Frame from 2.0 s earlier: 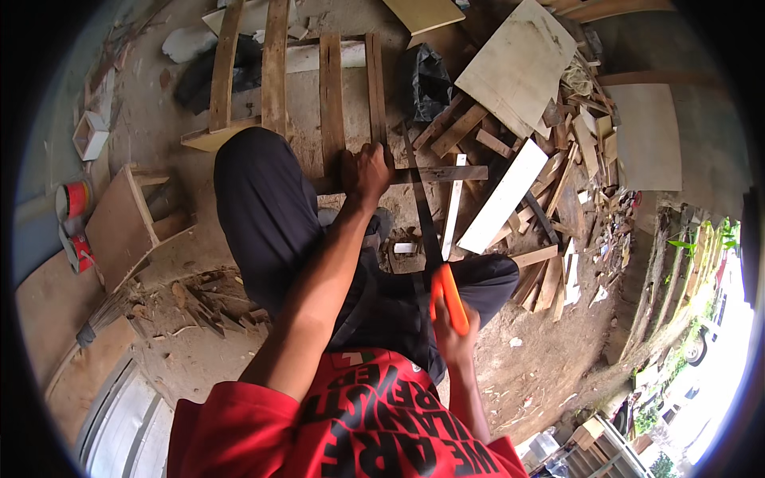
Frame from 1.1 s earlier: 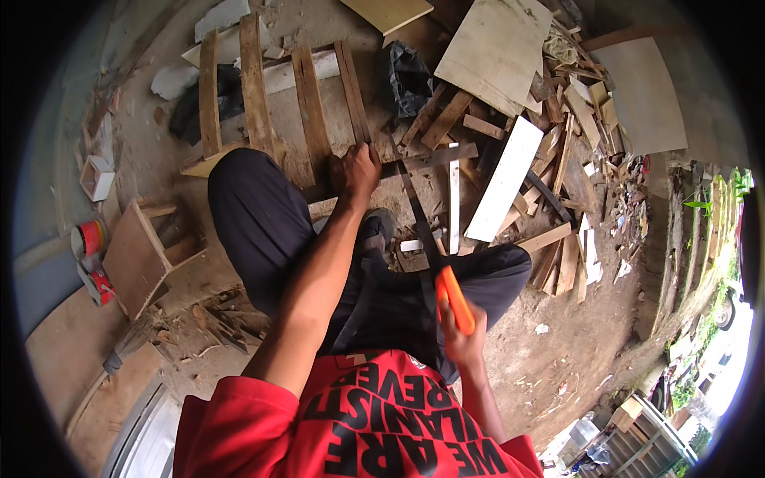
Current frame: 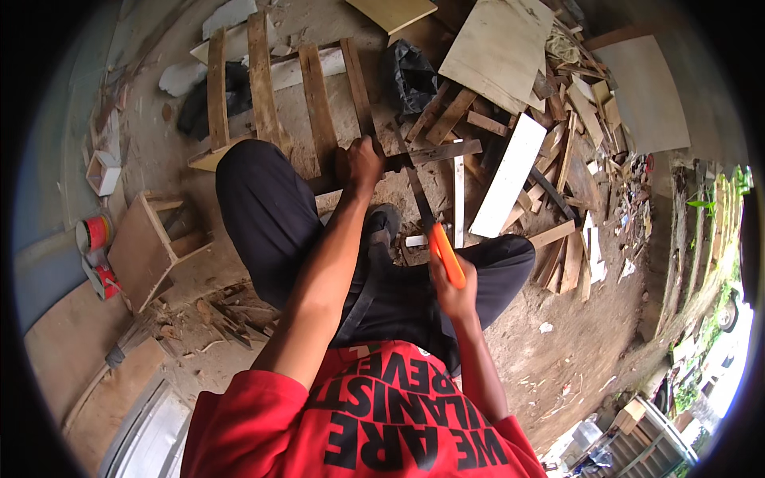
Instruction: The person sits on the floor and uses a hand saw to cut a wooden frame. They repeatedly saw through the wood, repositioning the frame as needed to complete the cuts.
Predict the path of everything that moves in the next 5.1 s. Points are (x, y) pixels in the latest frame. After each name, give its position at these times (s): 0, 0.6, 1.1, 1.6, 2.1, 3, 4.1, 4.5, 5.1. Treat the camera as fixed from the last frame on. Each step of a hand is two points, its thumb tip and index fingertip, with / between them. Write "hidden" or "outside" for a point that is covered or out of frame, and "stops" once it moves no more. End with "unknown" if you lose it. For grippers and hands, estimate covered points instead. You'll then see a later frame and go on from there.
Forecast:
hand saw with orange handle: (427, 215) (415, 171) (424, 183) (432, 239) (451, 187) (504, 209) (497, 205) (475, 220) (434, 237)
left hand: (377, 138)/(372, 145) (381, 142)/(375, 146) (383, 147)/(377, 149) (376, 144)/(372, 150) (378, 139)/(370, 149) (368, 129)/(368, 127) (379, 132)/(376, 134) (386, 139)/(385, 134) (383, 131)/(357, 109)
right hand: (435, 254)/(434, 260) (420, 203)/(422, 214) (428, 213)/(426, 220) (448, 299)/(444, 299) (457, 243)/(445, 259) (493, 249)/(475, 258) (488, 244)/(472, 258) (461, 258)/(454, 263) (442, 301)/(452, 281)

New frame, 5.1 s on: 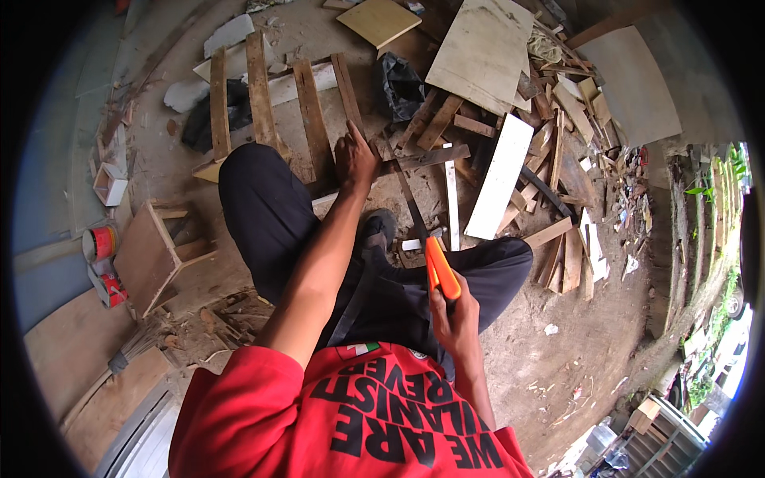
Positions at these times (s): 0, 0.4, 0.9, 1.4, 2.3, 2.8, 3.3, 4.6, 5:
hand saw with orange handle: (422, 229) (431, 247) (414, 207) (399, 151) (417, 220) (398, 143) (422, 232) (450, 175) (483, 188)
left hand: (374, 139)/(348, 120) (376, 144)/(345, 128) (375, 151)/(345, 132) (376, 145)/(346, 129) (373, 142)/(345, 127) (376, 143)/(347, 128) (373, 144)/(344, 131) (371, 136)/(346, 125) (403, 166)/(393, 153)
right hand: (434, 292)/(443, 272) (451, 324)/(462, 310) (431, 265)/(434, 262) (404, 185)/(414, 189) (427, 268)/(432, 270) (406, 179)/(410, 173) (438, 287)/(442, 284) (449, 244)/(442, 253) (483, 227)/(472, 237)

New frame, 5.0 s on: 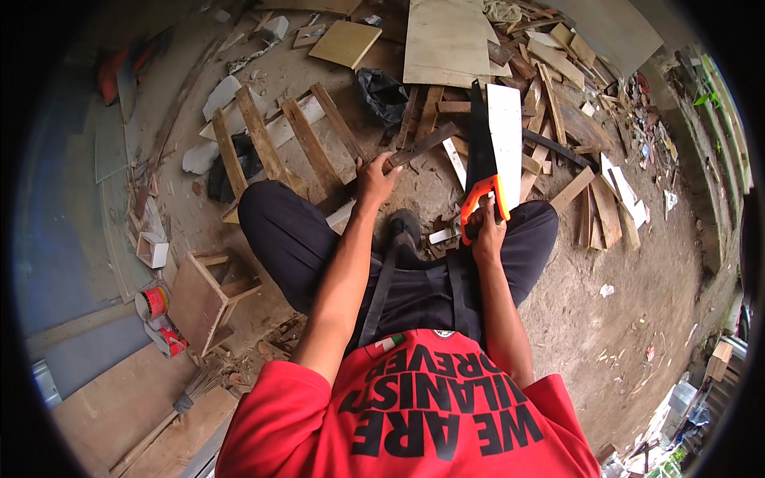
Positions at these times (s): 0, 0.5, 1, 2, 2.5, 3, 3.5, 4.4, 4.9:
hand saw with orange handle: (480, 160) (476, 170) (477, 171) (475, 164) (422, 186) (413, 189) (423, 209) (431, 208) (422, 197)
left hand: (402, 164)/(392, 156) (410, 152)/(406, 145) (407, 152)/(399, 145) (411, 176)/(395, 169) (404, 171)/(384, 161) (391, 176)/(381, 172) (389, 180)/(386, 176) (389, 175)/(388, 173) (395, 182)/(391, 182)
right hand: (493, 197)/(486, 210) (485, 200)/(479, 211) (487, 201)/(480, 211) (492, 217)/(483, 235) (451, 243)/(450, 251) (441, 241)/(453, 252) (448, 277)/(455, 266) (465, 263)/(471, 271) (448, 246)/(458, 253)

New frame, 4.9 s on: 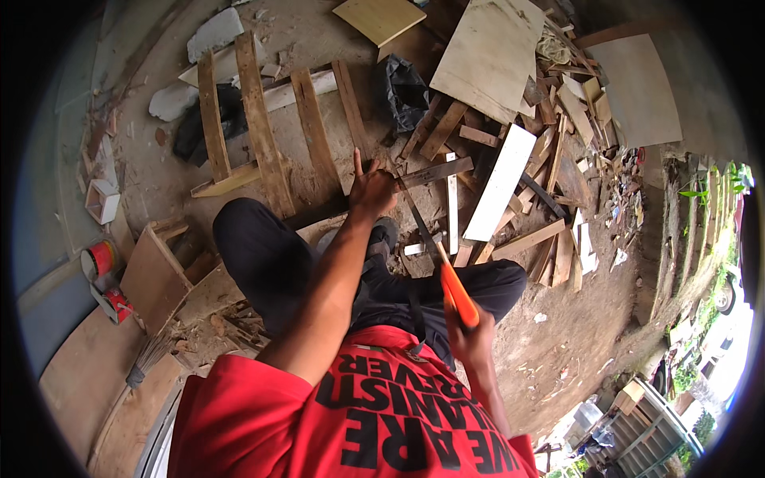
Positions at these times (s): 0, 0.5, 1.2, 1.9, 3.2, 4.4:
hand saw with orange handle: (433, 247) (439, 273) (437, 284) (413, 218) (426, 216) (464, 281)
left hand: (390, 191)/(385, 188) (388, 195)/(383, 194) (386, 191)/(380, 193) (383, 187)/(382, 181) (391, 183)/(384, 185) (393, 181)/(379, 172)
right hand: (448, 304)/(453, 309) (455, 336)/(458, 343) (445, 340)/(448, 335) (421, 281)/(425, 273) (442, 263)/(444, 269) (457, 321)/(460, 324)

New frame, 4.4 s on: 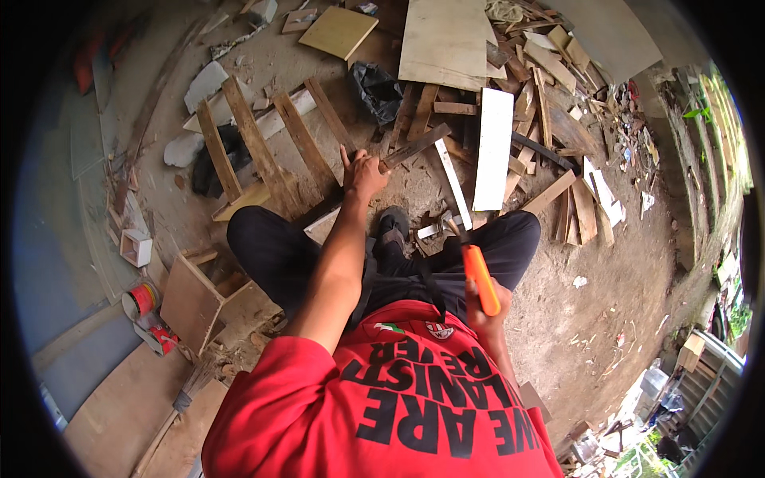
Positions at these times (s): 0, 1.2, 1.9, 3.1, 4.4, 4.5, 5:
hand saw with orange handle: (463, 237) (464, 207) (425, 228) (418, 228) (402, 225) (398, 226) (391, 190)
left hand: (389, 171)/(376, 167) (367, 195)/(362, 176) (374, 178)/(354, 167) (386, 185)/(356, 175) (355, 154)/(355, 160) (355, 153)/(355, 160) (356, 159)/(357, 162)
right hand: (466, 278)/(471, 282) (462, 258)/(461, 263) (435, 275)/(444, 280) (432, 276)/(437, 288) (410, 266)/(418, 274) (409, 269)/(419, 279) (407, 236)/(412, 243)

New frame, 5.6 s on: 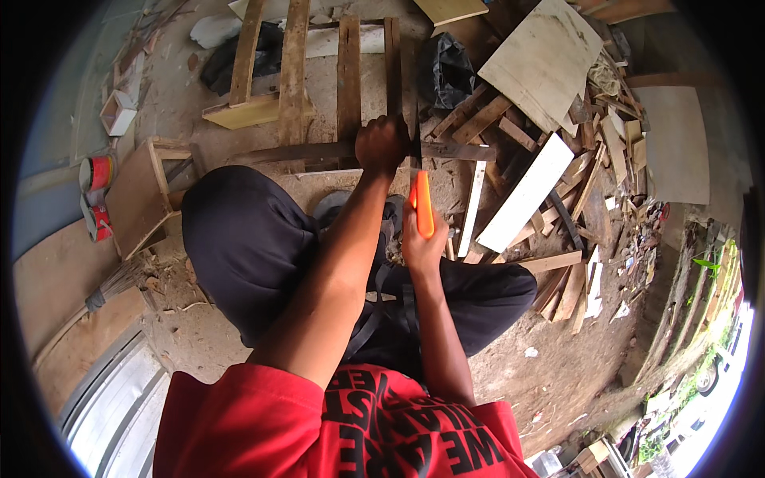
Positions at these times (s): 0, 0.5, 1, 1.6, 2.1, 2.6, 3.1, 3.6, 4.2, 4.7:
hand saw with orange handle: (417, 158) (423, 157) (418, 182) (424, 161) (414, 156) (412, 226) (419, 221) (420, 222) (423, 221) (431, 253)
left hand: (399, 128)/(395, 130) (397, 126)/(393, 129) (393, 122)/(391, 126) (400, 123)/(396, 123) (397, 119)/(392, 124) (393, 124)/(394, 125) (391, 132)/(388, 126) (398, 125)/(396, 120) (397, 128)/(401, 113) (402, 131)/(404, 121)
right hand: (411, 217)/(409, 220) (419, 215)/(414, 212) (424, 239)/(417, 237) (425, 210)/(420, 207) (407, 197)/(409, 201) (406, 274)/(404, 279) (412, 270)/(411, 272) (413, 270)/(413, 269) (417, 269)/(417, 275) (432, 316)/(432, 324)

